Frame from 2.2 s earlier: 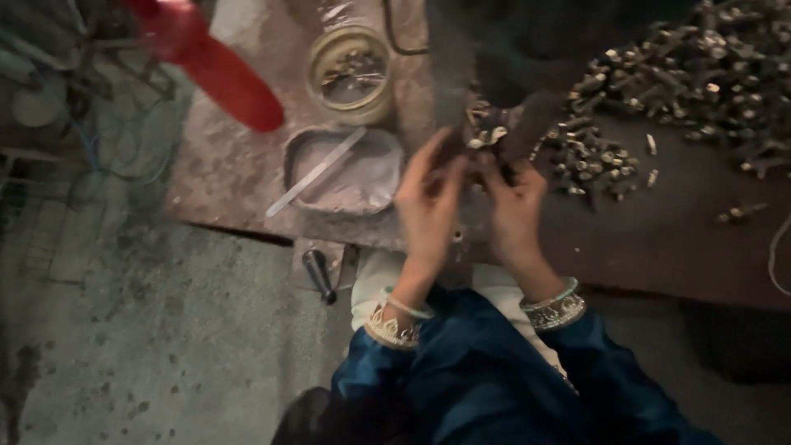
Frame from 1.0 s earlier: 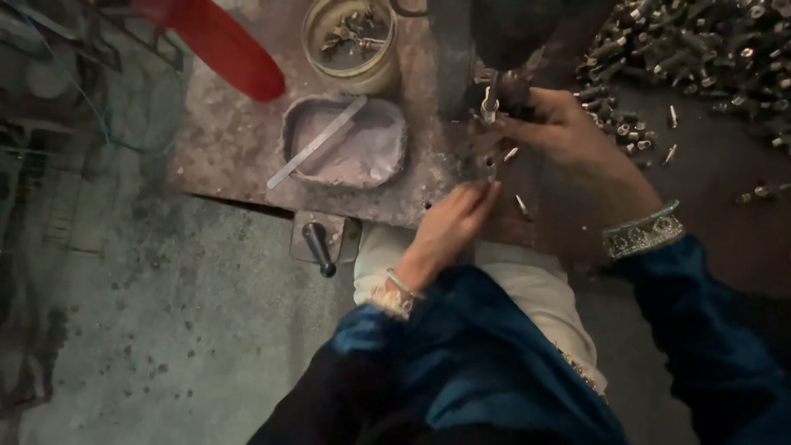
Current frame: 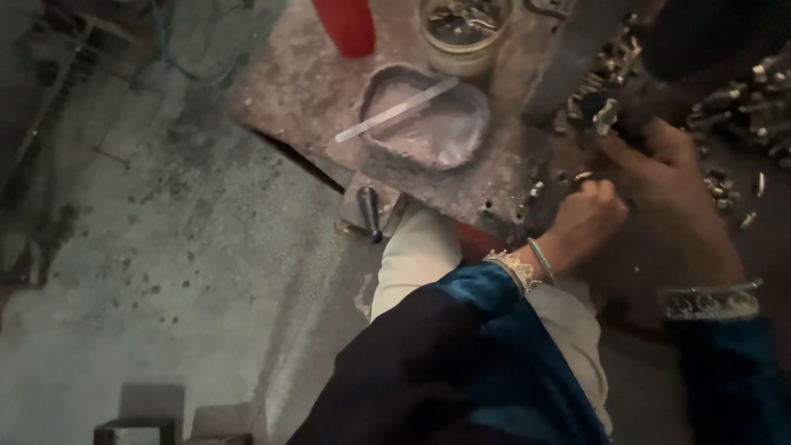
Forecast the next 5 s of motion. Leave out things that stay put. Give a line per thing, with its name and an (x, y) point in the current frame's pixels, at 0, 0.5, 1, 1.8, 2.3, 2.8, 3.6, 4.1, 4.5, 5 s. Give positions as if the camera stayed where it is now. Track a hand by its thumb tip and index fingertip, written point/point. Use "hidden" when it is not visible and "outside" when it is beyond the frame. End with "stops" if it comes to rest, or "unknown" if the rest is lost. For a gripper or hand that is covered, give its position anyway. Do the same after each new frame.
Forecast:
round yellowish plastic jar: (463, 30) (463, 30) (463, 30) (463, 30) (463, 30) outside hidden hidden hidden hidden
dark metal pliers: (632, 136) (622, 153) (623, 152) (613, 142) (615, 134) (591, 165) (589, 120) (580, 135) (588, 132) (565, 179)
small shiny metal fitting: (606, 117) (608, 128) (611, 127) (596, 115) (600, 108) (577, 142) (572, 97) (568, 109) (575, 106) (545, 163)
left hand: (606, 213)/(604, 211) (444, 150)/(454, 140) (450, 153)/(457, 147) (511, 210)/(508, 197) (469, 66)/(414, 12) outside (496, 145)/(495, 130) (494, 152)/(493, 140) (492, 170)/(486, 142) (511, 164)/(533, 137)
right hand: (606, 138)/(600, 130) (609, 145)/(613, 134) (602, 148)/(608, 132) (596, 136)/(597, 136) (596, 123)/(593, 114) (574, 168)/(574, 159) (567, 113)/(565, 102) (565, 123)/(560, 115) (569, 125)/(560, 123) (549, 169)/(549, 153)

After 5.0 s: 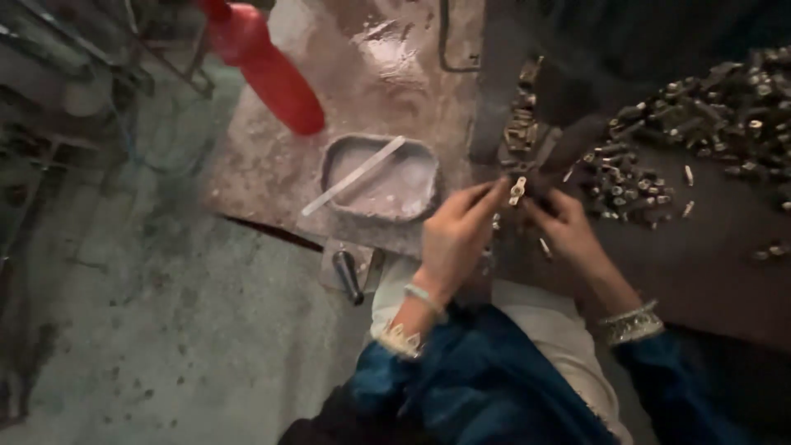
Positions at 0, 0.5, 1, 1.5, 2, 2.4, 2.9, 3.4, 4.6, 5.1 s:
dark metal pliers: (540, 203) (516, 200) (551, 170) (543, 169) (537, 166) (549, 168) (547, 167) (558, 148) (574, 157) (565, 167)
small shiny metal fitting: (496, 222) (471, 210) (523, 149) (535, 136) (531, 141) (543, 141) (543, 137) (550, 136) (561, 138) (530, 149)
small shiny metal fitting: hidden hidden hidden hidden hidden hidden hidden (536, 268) (508, 208) (508, 208)
left hand: (487, 206)/(502, 178) (455, 208)/(465, 196) (519, 172)/(513, 150) (530, 271)/(534, 251) (553, 247)/(550, 236) (466, 161)/(473, 149) (574, 237)/(582, 220) (537, 262)/(536, 239) (535, 259)/(556, 243) (413, 190)/(418, 186)
right hand: (523, 196)/(519, 181) (524, 232)/(517, 211) (533, 171)/(529, 155) (525, 166)/(522, 162) (522, 167)/(519, 159) (528, 163)/(519, 153) (529, 161)/(523, 152) (542, 156)/(528, 145) (544, 165)/(533, 153) (549, 166)/(553, 164)

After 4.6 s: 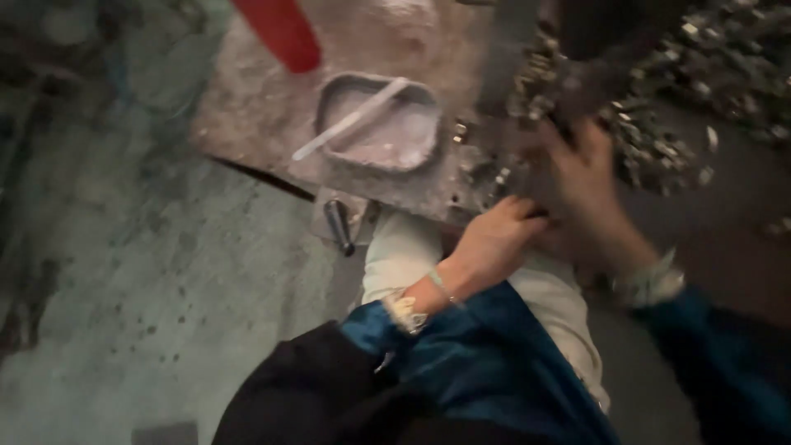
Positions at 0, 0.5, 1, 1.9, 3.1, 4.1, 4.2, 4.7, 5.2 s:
round yellowish plastic jar: hidden hidden hidden hidden (367, 11) outside outside outside (376, 20)
dark metal pliers: (562, 127) (554, 138) (552, 133) (542, 139) (522, 171) (526, 191) (535, 196) (562, 209) (503, 165)
small shiny metal fitting: (540, 105) (534, 113) (534, 110) (525, 115) (500, 160) hidden hidden hidden hidden
small shiny metal fitting: (502, 177) (502, 177) (502, 177) (502, 177) (502, 177) (502, 177) (502, 177) (502, 177) (511, 155)
left hand: (520, 235)/(541, 219) (397, 162)/(401, 157) (407, 182)/(410, 173) (470, 204)/(463, 190) (455, 192)/(466, 164) outside outside (397, 21)/(396, 18) (368, 86)/(386, 34)
right hand: (530, 136)/(519, 122) (537, 137)/(541, 135) (539, 142)/(539, 142) (527, 126)/(526, 123) (512, 176)/(507, 157) (516, 216)/(521, 189) (524, 224)/(528, 199) (548, 232)/(562, 233) (514, 193)/(501, 173)

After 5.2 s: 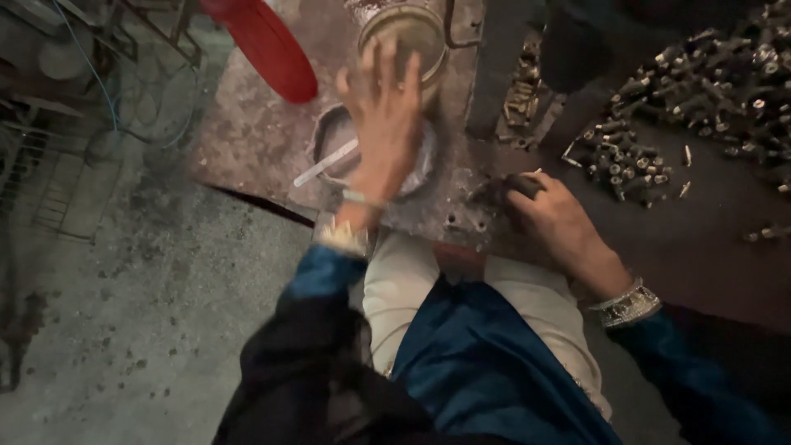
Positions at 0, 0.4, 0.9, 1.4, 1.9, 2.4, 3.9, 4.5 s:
round yellowish plastic jar: (403, 52) (411, 71) stops
dark metal pliers: (517, 187) (551, 177) (554, 172) (539, 155) (540, 130) (551, 129) (586, 208) (570, 240)
small shiny metal fitting: (519, 179) (529, 158) (538, 144) (518, 140) (514, 129) (527, 125) hidden hidden
left hand: (391, 111)/(410, 64) (524, 180)/(519, 148) (509, 175)/(493, 138) (607, 202)/(622, 178) (539, 237)/(550, 220) (494, 223)/(504, 184) (420, 191)/(423, 181) (485, 246)/(483, 233)
right hand: (527, 214)/(514, 194) (532, 183)/(529, 160) (539, 158)/(536, 146) (519, 160)/(512, 152) (526, 147)/(512, 139) (535, 147)/(518, 135) (573, 207)/(585, 201) (556, 235)/(562, 224)

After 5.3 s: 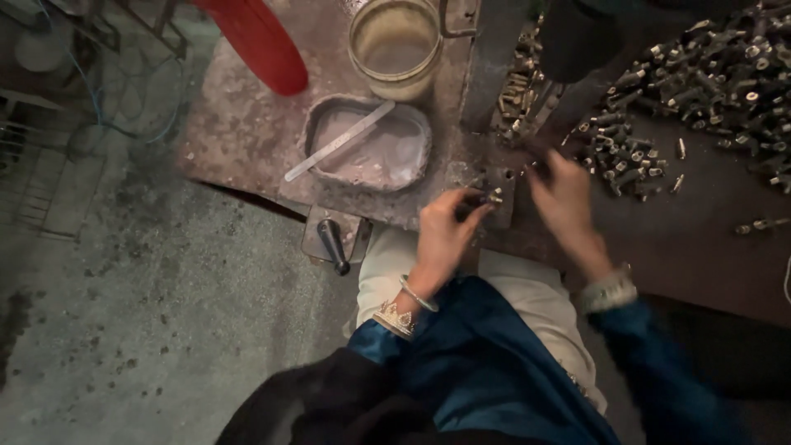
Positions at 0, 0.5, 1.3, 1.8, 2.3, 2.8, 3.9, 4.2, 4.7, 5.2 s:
dark metal pliers: (539, 161) (518, 105) (551, 141) (557, 140) (559, 136) (560, 144) (552, 146) (555, 139) (555, 137) (550, 168)
small shiny metal fitting: hidden (502, 109) (540, 115) (538, 118) (539, 115) (539, 121) (533, 121) (536, 114) (532, 119) (526, 156)
small shiny metal fitting: (496, 195) (496, 195) (496, 195) (496, 195) (494, 187) (521, 193) stops
left hand: (490, 207)/(481, 192) (460, 201)/(455, 189) (511, 156)/(522, 111) (457, 189)/(462, 169) (483, 225)/(495, 194) (481, 217)/(484, 189) (468, 201)/(459, 176) (464, 205)/(456, 180) (483, 160)/(470, 122) (476, 191)/(486, 161)
right hand: (530, 173)/(534, 154) (525, 121)/(526, 113) (532, 141)/(536, 119) (531, 137)/(522, 133) (537, 132)/(530, 127) (535, 137)/(531, 134) (528, 142)/(523, 140) (532, 134)/(524, 131) (536, 138)/(529, 127) (530, 171)/(525, 162)

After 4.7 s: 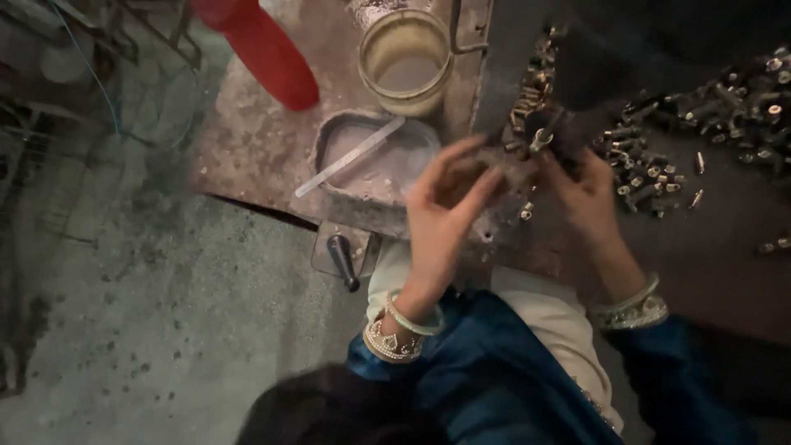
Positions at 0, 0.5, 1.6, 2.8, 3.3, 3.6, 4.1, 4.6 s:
dark metal pliers: (562, 158) (557, 187) (561, 167) (556, 138) (562, 151) (577, 172) stops
small shiny metal fitting: (540, 140) (533, 175) hidden hidden hidden hidden hidden hidden
small shiny metal fitting: (526, 211) (526, 211) (540, 149) (532, 130) (536, 138) (560, 147) stops
small shiny metal fitting: hidden hidden hidden (532, 226) (508, 209) stops
left hand: (492, 181)/(479, 143) (484, 208)/(494, 179) (541, 165)/(528, 135) (508, 223)/(503, 208) (550, 215)/(550, 212) (431, 219)/(440, 204) (406, 193)/(408, 192) (451, 227)/(452, 214)
right hand: (544, 158)/(537, 147) (537, 190)/(532, 181) (547, 169)/(542, 150) (534, 152)/(522, 139) (542, 159)/(532, 153) (560, 162)/(552, 159) (562, 166)/(563, 163) (558, 162)/(557, 168)

